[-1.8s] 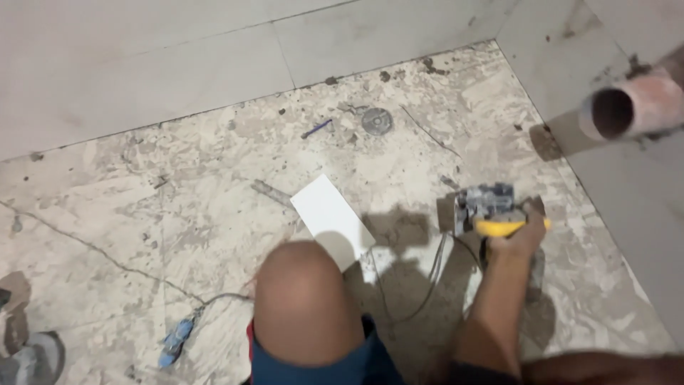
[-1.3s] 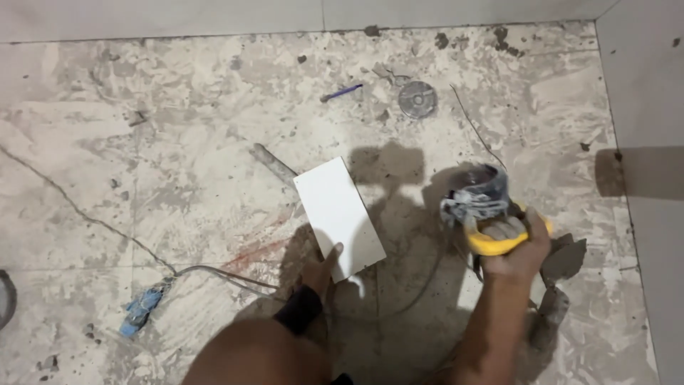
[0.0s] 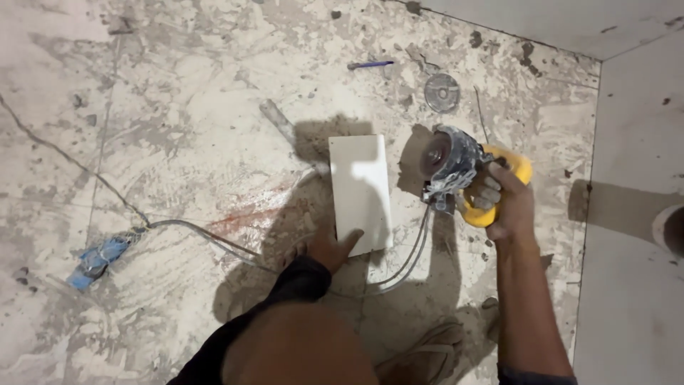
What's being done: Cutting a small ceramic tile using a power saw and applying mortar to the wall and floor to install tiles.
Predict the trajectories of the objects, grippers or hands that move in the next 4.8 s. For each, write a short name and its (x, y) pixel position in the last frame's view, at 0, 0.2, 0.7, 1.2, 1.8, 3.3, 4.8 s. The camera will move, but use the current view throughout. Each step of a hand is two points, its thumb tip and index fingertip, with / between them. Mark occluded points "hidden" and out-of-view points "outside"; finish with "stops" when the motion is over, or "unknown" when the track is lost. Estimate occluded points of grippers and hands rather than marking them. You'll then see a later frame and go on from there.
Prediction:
yellow handheld power saw: (470, 174) (456, 163) (440, 154) (439, 149) (432, 146) (425, 148) (425, 149)
small white rectangular tile: (360, 194) (361, 194) (357, 194) (359, 197) (353, 197) (343, 198) (341, 192)
left hand: (359, 232)/(344, 219) (359, 233)/(344, 217) (352, 227)/(338, 217) (352, 228)/(337, 208) (351, 227)/(340, 216) (349, 223)/(342, 213) (351, 218)/(341, 202)
right hand: (496, 166)/(495, 173) (475, 157)/(478, 159) (454, 152)/(457, 147) (443, 151)/(447, 142) (439, 148)/(443, 140) (431, 149)/(435, 144) (430, 154)/(434, 149)

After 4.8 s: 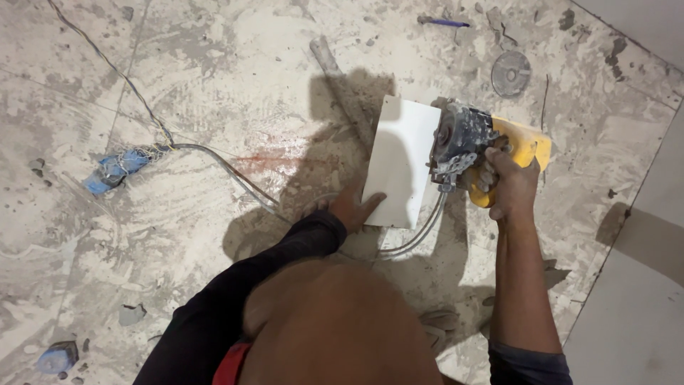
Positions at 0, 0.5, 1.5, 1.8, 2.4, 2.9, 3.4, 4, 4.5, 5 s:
yellow handheld power saw: (486, 145) (482, 155) (483, 152) (484, 153) (483, 153) (477, 158) (475, 161) (474, 170) (474, 173) (472, 178)
right hand: (490, 152)/(497, 147) (485, 159)/(492, 154) (490, 159)/(497, 154) (488, 160)/(496, 156) (487, 162)/(494, 158) (483, 165)/(490, 162) (481, 170)/(487, 165) (480, 176)/(485, 170) (479, 179)/(484, 172) (476, 184)/(481, 178)

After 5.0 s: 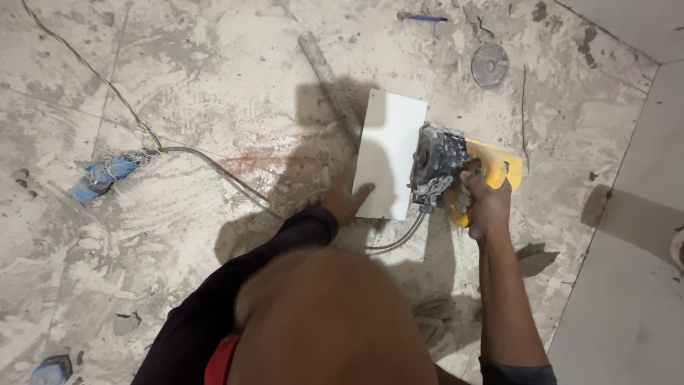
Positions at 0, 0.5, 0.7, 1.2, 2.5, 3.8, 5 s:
yellow handheld power saw: (462, 168) (462, 172) (462, 173) (459, 178) (453, 189) (450, 202) (447, 208)
right hand: (465, 174)/(470, 168) (466, 177)/(472, 174) (466, 179)/(470, 176) (463, 184)/(468, 180) (459, 195)/(463, 191) (456, 207)/(459, 201) (450, 215)/(458, 211)

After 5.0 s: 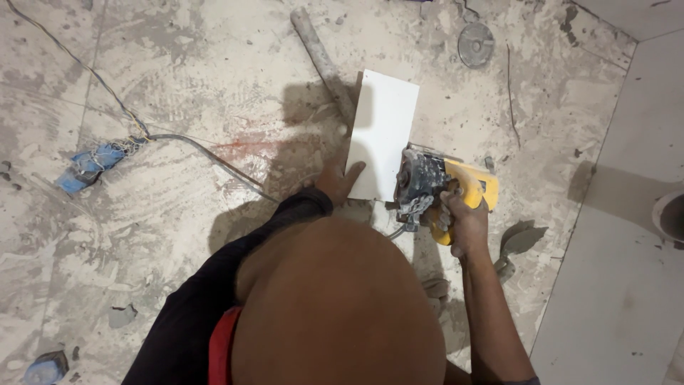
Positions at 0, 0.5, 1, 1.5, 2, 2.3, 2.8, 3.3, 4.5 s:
yellow handheld power saw: (441, 188) (441, 192) (441, 195) (446, 183) (447, 192) (463, 190) (476, 185) (482, 153) (478, 109)
small white rectangular tile: (382, 137) (380, 136) (379, 134) (382, 140) (381, 138) (384, 149) (391, 147) (388, 142) (381, 148)
left hand: (362, 164)/(357, 139) (361, 163)/(357, 139) (361, 164)/(358, 151) (363, 167)/(358, 149) (363, 167)/(359, 164) (369, 174)/(361, 167) (375, 170)/(365, 141) (371, 167)/(367, 157) (364, 172)/(360, 161)
right hand: (445, 195)/(452, 191) (445, 197)/(448, 194) (444, 198)/(447, 191) (453, 192)/(455, 186) (450, 200)/(453, 195) (456, 195)/(461, 192) (462, 190)/(465, 182) (467, 160)/(471, 153) (468, 118)/(473, 113)

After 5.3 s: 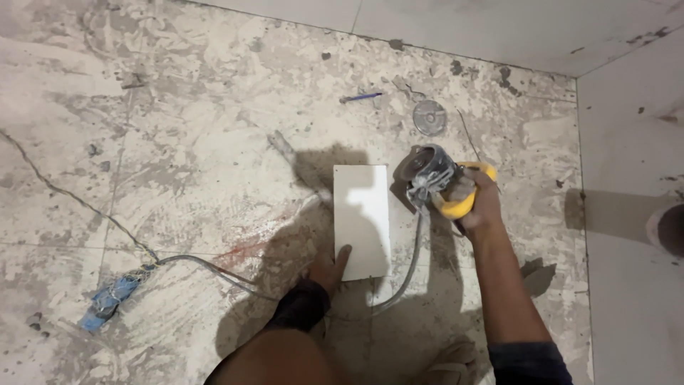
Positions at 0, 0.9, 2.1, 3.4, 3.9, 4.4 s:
yellow handheld power saw: (444, 184) (472, 172) outside hidden hidden hidden
small white rectangular tile: (361, 221) (357, 220) outside outside outside outside
left hand: (348, 249)/(345, 242) (343, 246)/(339, 240) outside unknown
right hand: (467, 172)/(472, 181) (518, 169)/(508, 165) outside outside outside outside

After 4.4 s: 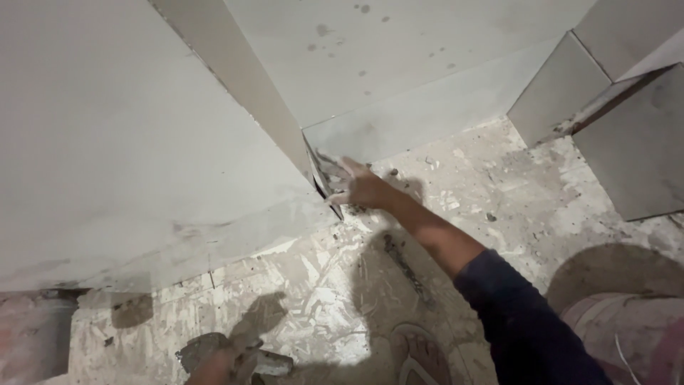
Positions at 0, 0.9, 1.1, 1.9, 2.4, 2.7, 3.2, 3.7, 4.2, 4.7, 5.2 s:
small white rectangular tile: (323, 178) (334, 159) (328, 159) (325, 157) (334, 157) (334, 157) (335, 157) (334, 158) (337, 158) (336, 156) (336, 162)
left hand: (248, 380)/(251, 359) (341, 196)/(338, 200) (338, 198)/(334, 200) (338, 199)/(334, 200) (343, 208)/(343, 201) (340, 207)/(333, 203) (330, 223)/(329, 222) (336, 228)/(335, 225) (344, 224)/(336, 222) (342, 227)/(342, 221) (350, 241)/(343, 228)
right hand: (328, 203)/(329, 168) (356, 206)/(358, 199) (354, 206)/(358, 200) (358, 224)/(356, 203) (359, 218)/(363, 197) (357, 222)/(364, 202) (354, 221)/(360, 204) (353, 229)/(361, 205) (345, 223)/(356, 200) (351, 223)/(357, 196) (352, 221)/(362, 194)

